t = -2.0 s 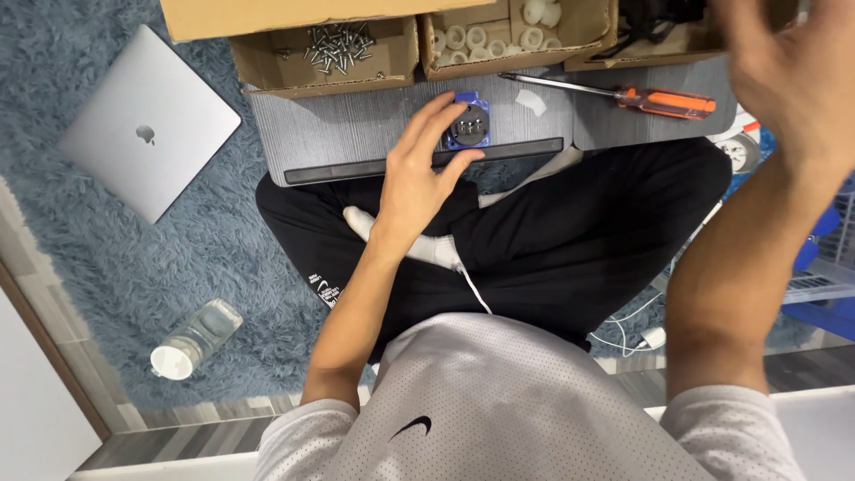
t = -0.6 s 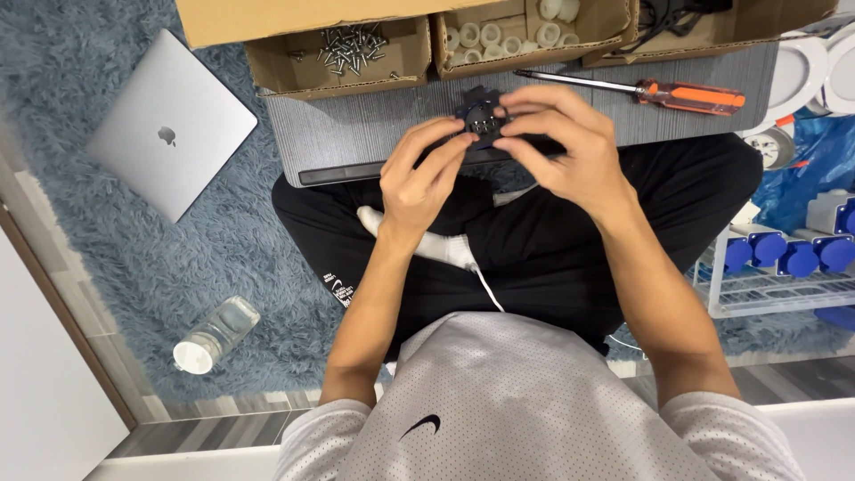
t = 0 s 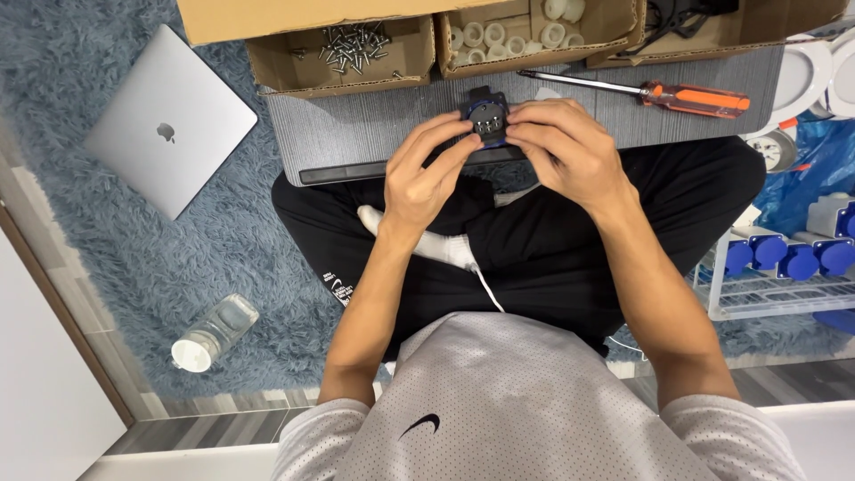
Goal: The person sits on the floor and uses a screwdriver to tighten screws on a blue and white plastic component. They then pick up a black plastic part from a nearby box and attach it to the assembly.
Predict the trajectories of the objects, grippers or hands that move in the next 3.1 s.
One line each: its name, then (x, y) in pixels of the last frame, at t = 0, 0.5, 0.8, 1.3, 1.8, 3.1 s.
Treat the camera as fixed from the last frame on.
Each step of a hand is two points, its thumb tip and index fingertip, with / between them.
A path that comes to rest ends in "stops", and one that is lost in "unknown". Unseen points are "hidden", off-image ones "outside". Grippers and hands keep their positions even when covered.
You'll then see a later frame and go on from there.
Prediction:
left hand: (475, 140)/(481, 136) (476, 143)/(481, 139) (478, 145)/(483, 141) (475, 143)/(474, 141) (479, 155)/(468, 154) (501, 143)/(476, 112)
right hand: (510, 128)/(506, 129) (509, 129)/(507, 130) (506, 127)/(502, 129) (503, 134)/(505, 133) (511, 139)/(506, 143) (508, 103)/(510, 102)

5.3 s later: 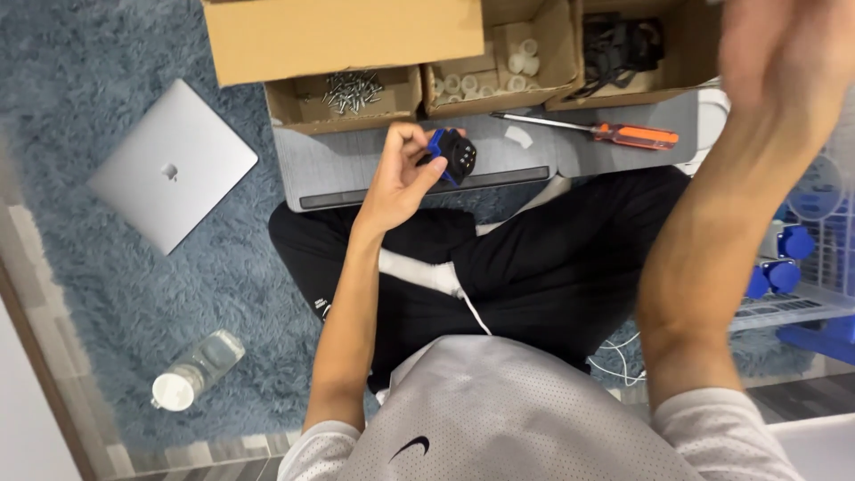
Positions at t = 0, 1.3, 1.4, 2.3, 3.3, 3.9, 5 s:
blue socket with black terminal core: (450, 155) (473, 180) (474, 178) (468, 192) (452, 182) stops
white plastic socket housing: hidden (489, 159) (490, 158) (468, 162) (456, 152) stops
left hand: (446, 160)/(427, 145) (485, 199)/(477, 149) (488, 200)/(481, 152) (478, 205)/(460, 144) (453, 187)/(447, 141) stops

